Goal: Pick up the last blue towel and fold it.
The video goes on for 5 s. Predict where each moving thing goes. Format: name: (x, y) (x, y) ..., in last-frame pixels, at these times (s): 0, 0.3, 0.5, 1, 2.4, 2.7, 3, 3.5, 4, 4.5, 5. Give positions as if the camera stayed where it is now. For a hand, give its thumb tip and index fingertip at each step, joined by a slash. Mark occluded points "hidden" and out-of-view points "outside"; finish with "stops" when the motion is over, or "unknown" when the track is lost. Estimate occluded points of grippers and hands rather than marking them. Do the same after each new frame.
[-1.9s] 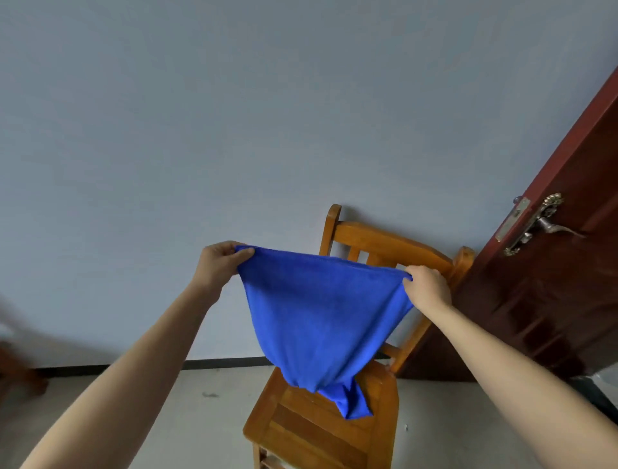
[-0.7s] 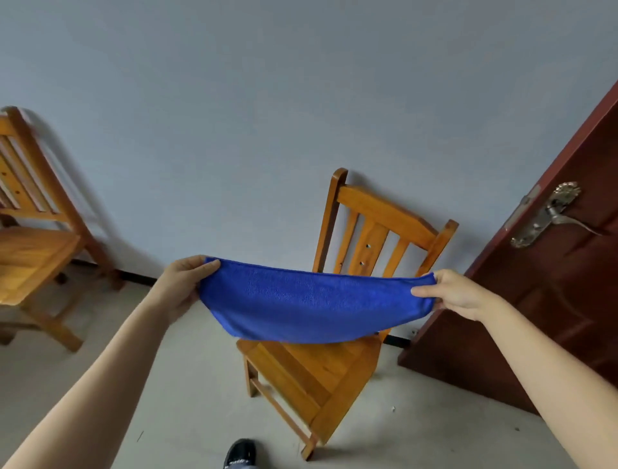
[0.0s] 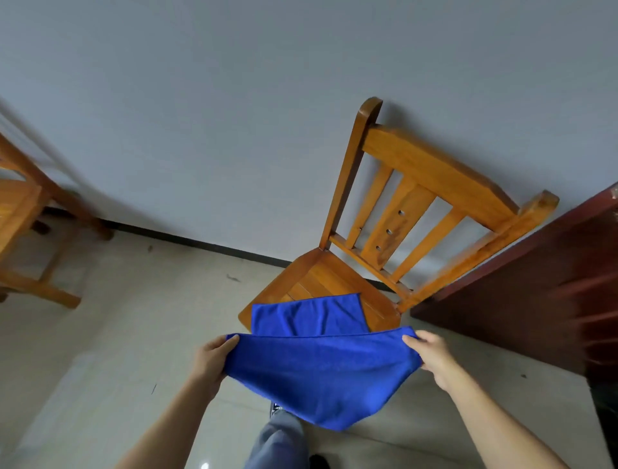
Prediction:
blue towel: (322, 363) (315, 341) (315, 337) (315, 340) (303, 231) (297, 241) (302, 292) (305, 325) (303, 316) (303, 320) (303, 321)
left hand: (239, 340)/(244, 343) (247, 320)/(251, 323) (253, 311)/(255, 311) (255, 307)/(256, 306) (233, 229)/(228, 225) (227, 259)/(235, 247) (235, 316)/(235, 315) (244, 354)/(245, 352) (247, 295)/(249, 295) (262, 341)/(262, 321) (260, 363)/(261, 338)
right hand: (403, 339)/(400, 340) (382, 319)/(381, 328) (374, 309)/(372, 317) (358, 298)/(361, 300) (371, 218)/(365, 214) (374, 239)/(365, 235) (376, 311)/(379, 308) (367, 335)/(369, 334) (358, 290)/(361, 291) (337, 323)/(337, 312) (353, 323)/(366, 315)

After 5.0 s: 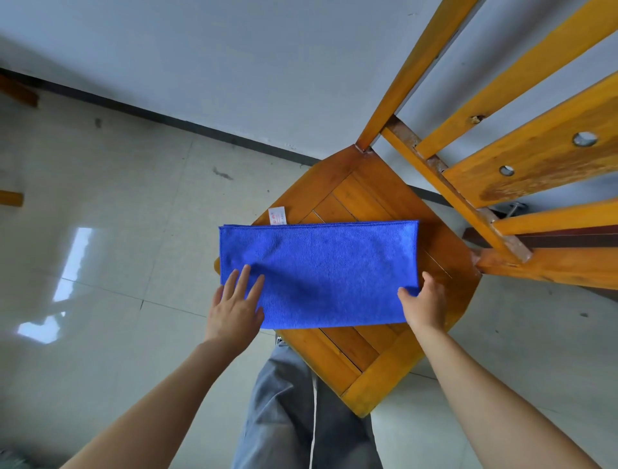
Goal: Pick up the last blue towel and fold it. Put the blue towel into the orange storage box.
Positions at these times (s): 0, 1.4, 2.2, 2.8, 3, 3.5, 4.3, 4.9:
blue towel: (320, 275) (344, 286) (336, 282) (329, 274) (331, 273) (347, 312) hidden hidden
left hand: (251, 337)/(253, 297) (298, 299)/(307, 295) (327, 295)/(331, 256) (306, 336)/(318, 295) (300, 310)/(320, 291) (284, 360)/(300, 339) unknown
right hand: (402, 286)/(423, 270) (326, 306)/(332, 304) (361, 301)/(371, 267) (362, 322)/(347, 307) (363, 314)/(351, 309) (412, 346)/(389, 328) unknown

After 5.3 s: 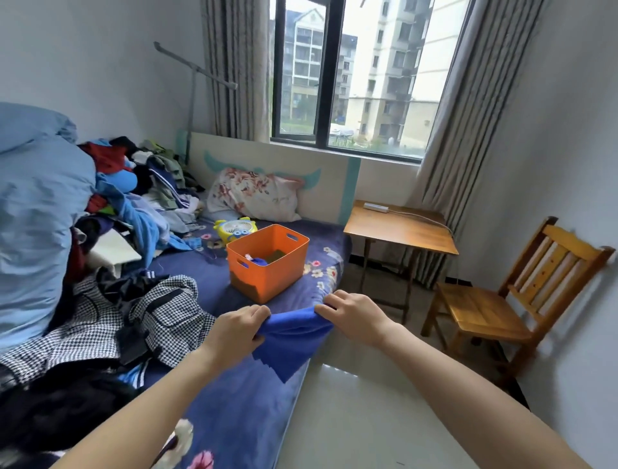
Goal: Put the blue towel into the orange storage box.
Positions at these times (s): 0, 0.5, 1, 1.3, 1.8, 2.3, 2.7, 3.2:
blue towel: (292, 338) (316, 282) (343, 268) (331, 252) (304, 228) (279, 225) (277, 226) (278, 258)
left hand: (254, 347)/(265, 321) (289, 283)/(296, 272) (321, 271)/(328, 260) (314, 254)/(320, 243) (291, 226)/(295, 222) (269, 220)/(270, 219) (266, 225)/(266, 223) (287, 266)/(280, 268)
right hand: (335, 319)/(322, 307) (346, 269)/(340, 259) (366, 261)/(361, 252) (354, 246)/(348, 240) (326, 226)/(318, 216) (295, 220)/(287, 216) (287, 218)/(281, 219) (294, 259)/(287, 263)

